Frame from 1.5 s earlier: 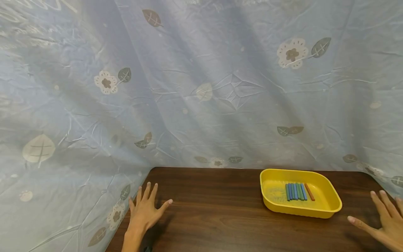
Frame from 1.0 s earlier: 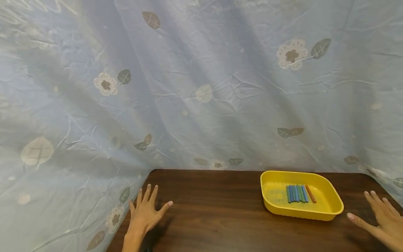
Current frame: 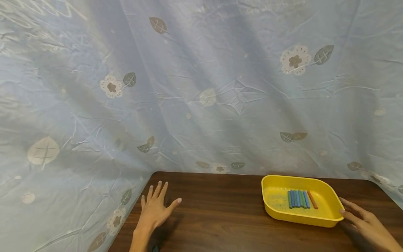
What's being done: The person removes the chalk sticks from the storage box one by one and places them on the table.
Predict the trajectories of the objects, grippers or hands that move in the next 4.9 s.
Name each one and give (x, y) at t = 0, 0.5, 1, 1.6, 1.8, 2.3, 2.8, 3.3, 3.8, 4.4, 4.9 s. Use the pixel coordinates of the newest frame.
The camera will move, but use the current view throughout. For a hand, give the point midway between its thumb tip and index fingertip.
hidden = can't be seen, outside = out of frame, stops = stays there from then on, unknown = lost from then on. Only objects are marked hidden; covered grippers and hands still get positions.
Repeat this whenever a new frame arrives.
yellow plastic storage box: (302, 201) (285, 201) (272, 203) (261, 204) (258, 204) (255, 205) stops
green chalk stick: (290, 200) (275, 200) (262, 202) (252, 203) (250, 204) (247, 204) stops
blue chalk stick: (292, 199) (278, 200) (265, 201) (255, 202) (252, 203) (249, 203) stops
teal chalk stick: (295, 199) (280, 199) (268, 201) (257, 202) (255, 202) (253, 203) stops
light blue chalk stick: (298, 199) (283, 199) (271, 201) (261, 202) (257, 202) (255, 203) stops
right hand: (337, 203) (320, 202) (306, 204) (293, 205) (290, 205) (287, 205) (287, 205) (285, 206) stops

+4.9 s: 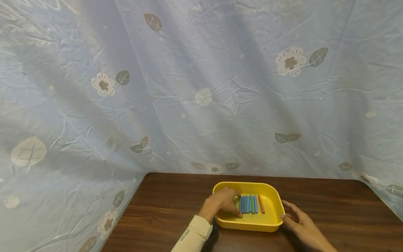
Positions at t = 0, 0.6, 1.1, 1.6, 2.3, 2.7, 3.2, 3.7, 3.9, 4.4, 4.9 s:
green chalk stick: (241, 204) (243, 201) (254, 207) (265, 232) (268, 244) (269, 247) stops
left hand: (241, 206) (245, 202) (255, 209) (266, 232) (271, 245) (268, 251) outside (270, 250) (271, 238) (254, 198) (249, 196)

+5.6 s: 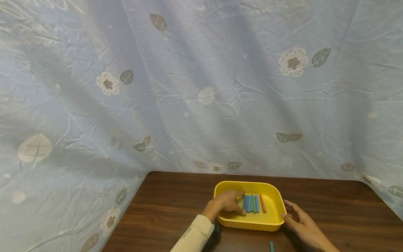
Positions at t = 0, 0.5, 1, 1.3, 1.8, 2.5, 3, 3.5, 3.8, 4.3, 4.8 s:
blue chalk stick: (244, 203) (244, 203) (248, 195) (251, 198) (261, 224) (267, 243) (266, 245) (268, 247) stops
left hand: (245, 203) (244, 203) (247, 195) (251, 198) (260, 220) (263, 241) (263, 244) (266, 246) (267, 247) (268, 248) (270, 233)

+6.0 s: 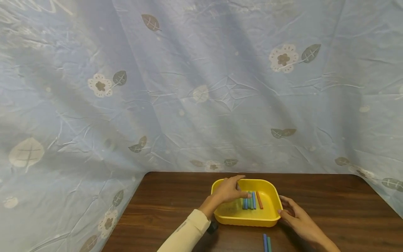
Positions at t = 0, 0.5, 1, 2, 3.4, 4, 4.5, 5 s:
teal chalk stick: (244, 202) (244, 202) (244, 200) (244, 200) (255, 226) (260, 240) stops
left hand: (247, 185) (247, 191) (244, 199) (244, 197) (255, 223) (258, 238) (258, 240) (258, 241)

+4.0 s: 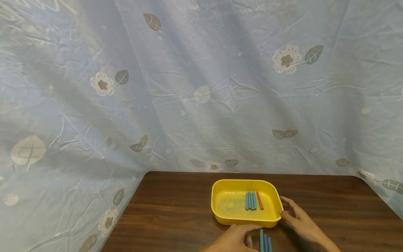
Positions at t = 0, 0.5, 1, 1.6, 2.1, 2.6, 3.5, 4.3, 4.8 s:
left hand: (259, 238) (259, 240) (258, 242) (260, 242) (262, 241) (264, 234) (253, 196) stops

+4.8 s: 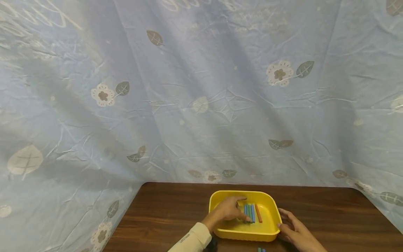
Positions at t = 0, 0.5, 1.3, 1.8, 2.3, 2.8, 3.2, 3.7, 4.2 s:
light blue chalk stick: (245, 211) (245, 211) (245, 211) (243, 206) (242, 200) (242, 205) (246, 219) (255, 248) outside
left hand: (248, 207) (247, 208) (245, 211) (243, 206) (241, 200) (243, 206) (247, 221) (255, 248) outside

